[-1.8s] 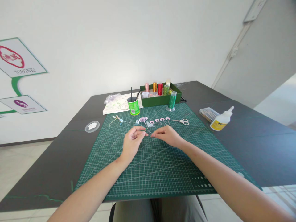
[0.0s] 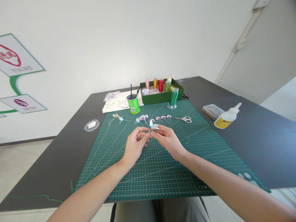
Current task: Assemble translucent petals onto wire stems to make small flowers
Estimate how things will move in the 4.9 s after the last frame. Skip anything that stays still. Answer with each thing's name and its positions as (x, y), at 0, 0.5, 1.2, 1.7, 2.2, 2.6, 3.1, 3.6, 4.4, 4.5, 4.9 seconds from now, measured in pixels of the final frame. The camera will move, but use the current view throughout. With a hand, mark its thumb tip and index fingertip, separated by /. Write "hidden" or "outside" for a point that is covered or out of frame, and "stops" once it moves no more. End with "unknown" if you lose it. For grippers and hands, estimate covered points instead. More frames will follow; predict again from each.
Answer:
light blue petal flower on a stem: (154, 126) (154, 127) (149, 126) (159, 138) (165, 145) (165, 142) (154, 126) (148, 123) stops
left hand: (151, 133)/(150, 131) (151, 133)/(152, 133) (147, 132)/(147, 133) (152, 143)/(153, 145) (158, 148)/(158, 150) (157, 146)/(158, 148) (147, 133)/(148, 132) (145, 129)/(146, 128) stops
right hand: (150, 132)/(150, 134) (150, 132)/(151, 134) (151, 135)/(150, 139) (154, 133)/(152, 134) (155, 128)/(152, 128) (156, 126)/(153, 126) (154, 132)/(153, 133) (158, 128)/(156, 129) (153, 135)/(146, 131) (152, 134)/(146, 131) (153, 131)/(150, 135)

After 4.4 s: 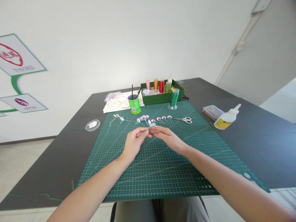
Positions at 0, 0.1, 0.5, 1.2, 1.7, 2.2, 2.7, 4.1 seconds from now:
light blue petal flower on a stem: (151, 125) (151, 125) (149, 124) (150, 125) (160, 141) (166, 147) (166, 141) (149, 123)
left hand: (149, 131)/(150, 129) (149, 131)/(150, 129) (148, 130)/(149, 128) (147, 132)/(147, 132) (155, 145)/(154, 147) (159, 149)/(159, 153) (157, 143)/(158, 144) (145, 129)/(145, 127)
right hand: (154, 135)/(147, 131) (153, 134)/(147, 131) (154, 131)/(151, 135) (154, 136)/(150, 140) (157, 130)/(153, 134) (158, 125)/(154, 128) (157, 127)/(154, 129) (154, 134)/(151, 137)

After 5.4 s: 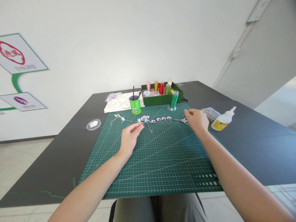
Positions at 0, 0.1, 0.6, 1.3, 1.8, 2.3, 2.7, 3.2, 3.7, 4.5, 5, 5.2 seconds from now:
light blue petal flower on a stem: (147, 121) (146, 120) (148, 122) (150, 124) (151, 127) (161, 143) (164, 144) (159, 132) (149, 122) (144, 120) (151, 124) (153, 126)
left hand: (143, 125)/(144, 123) (143, 125)/(144, 123) (145, 127)/(146, 125) (147, 129)/(148, 127) (148, 130)/(149, 129) (156, 144)/(158, 144) (158, 146)/(159, 146) (153, 136)/(153, 134) (145, 127)/(145, 126) (143, 125)/(142, 125) (150, 129)/(147, 129) (152, 132)/(150, 131)
right hand: (185, 111)/(184, 117) (190, 109)/(189, 114) (174, 115)/(170, 116) (152, 135)/(147, 130) (153, 134)/(149, 137) (156, 130)/(152, 133) (156, 128)/(153, 131) (155, 131)/(153, 134) (160, 123)/(157, 127) (169, 120)/(166, 120) (153, 131)/(147, 130) (151, 134)/(148, 135)

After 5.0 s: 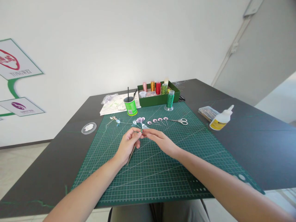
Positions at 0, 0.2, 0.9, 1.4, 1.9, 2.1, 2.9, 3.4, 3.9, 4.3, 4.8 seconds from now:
light blue petal flower on a stem: (144, 127) (147, 129) (147, 128) (147, 129) (146, 129) (146, 129) (143, 127) (148, 133) (149, 134) (155, 143) (159, 148)
left hand: (143, 132)/(141, 132) (146, 135)/(144, 134) (145, 135)/(144, 134) (144, 134)/(144, 135) (144, 136)/(143, 135) (144, 136)/(143, 135) (141, 133)/(140, 132) (144, 138)/(145, 140) (144, 138)/(145, 139) (148, 144)/(149, 147) (150, 148)/(152, 151)
right hand: (146, 134)/(141, 133) (144, 137)/(142, 138) (146, 136)/(144, 137) (147, 138)/(143, 138) (148, 138)/(142, 138) (148, 138)/(142, 138) (149, 138)/(143, 139) (150, 137)/(146, 140) (149, 147)/(145, 151) (153, 132)/(147, 133) (153, 130)/(148, 131)

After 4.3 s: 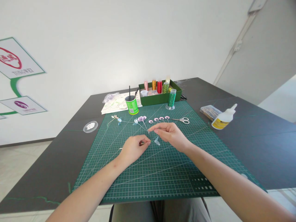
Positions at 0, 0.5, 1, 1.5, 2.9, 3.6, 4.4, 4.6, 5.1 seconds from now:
light blue petal flower on a stem: (157, 141) (160, 147) (158, 138) (148, 126) (148, 127) (147, 127) (153, 140) (156, 142) (163, 151)
left hand: (149, 142)/(151, 145) (151, 147)/(153, 150) (149, 140)/(151, 141) (142, 131)/(143, 129) (144, 132)/(144, 131) (143, 133)/(144, 131) (148, 141)/(149, 143) (150, 144)/(151, 146) (154, 150)/(154, 153)
right hand: (154, 130)/(148, 132) (155, 129)/(149, 130) (155, 130)/(150, 131) (153, 137)/(147, 138) (153, 135)/(147, 132) (150, 135)/(149, 140) (151, 137)/(147, 141) (152, 132)/(147, 135) (153, 128)/(149, 130)

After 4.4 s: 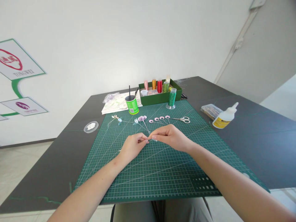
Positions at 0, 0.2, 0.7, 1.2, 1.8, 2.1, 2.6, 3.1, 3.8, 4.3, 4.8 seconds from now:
light blue petal flower on a stem: (154, 139) (157, 142) (164, 150) (165, 150) (163, 149) (164, 149) (164, 148) (162, 142) (151, 127) (143, 121) (148, 125)
left hand: (149, 140)/(149, 143) (151, 144)/(152, 146) (155, 150)/(155, 153) (156, 150)/(156, 153) (154, 150)/(155, 152) (154, 149)/(155, 152) (154, 149)/(155, 151) (152, 144)/(153, 146) (144, 133)/(145, 131) (140, 127)/(141, 126) (147, 132)/(145, 131)
right hand: (151, 136)/(148, 141) (153, 132)/(147, 134) (154, 128)/(149, 130) (155, 127)/(151, 129) (155, 126)/(151, 128) (156, 126)/(151, 127) (155, 128)/(152, 130) (155, 129)/(152, 131) (153, 133)/(152, 136) (155, 129)/(154, 133) (157, 128)/(152, 129)

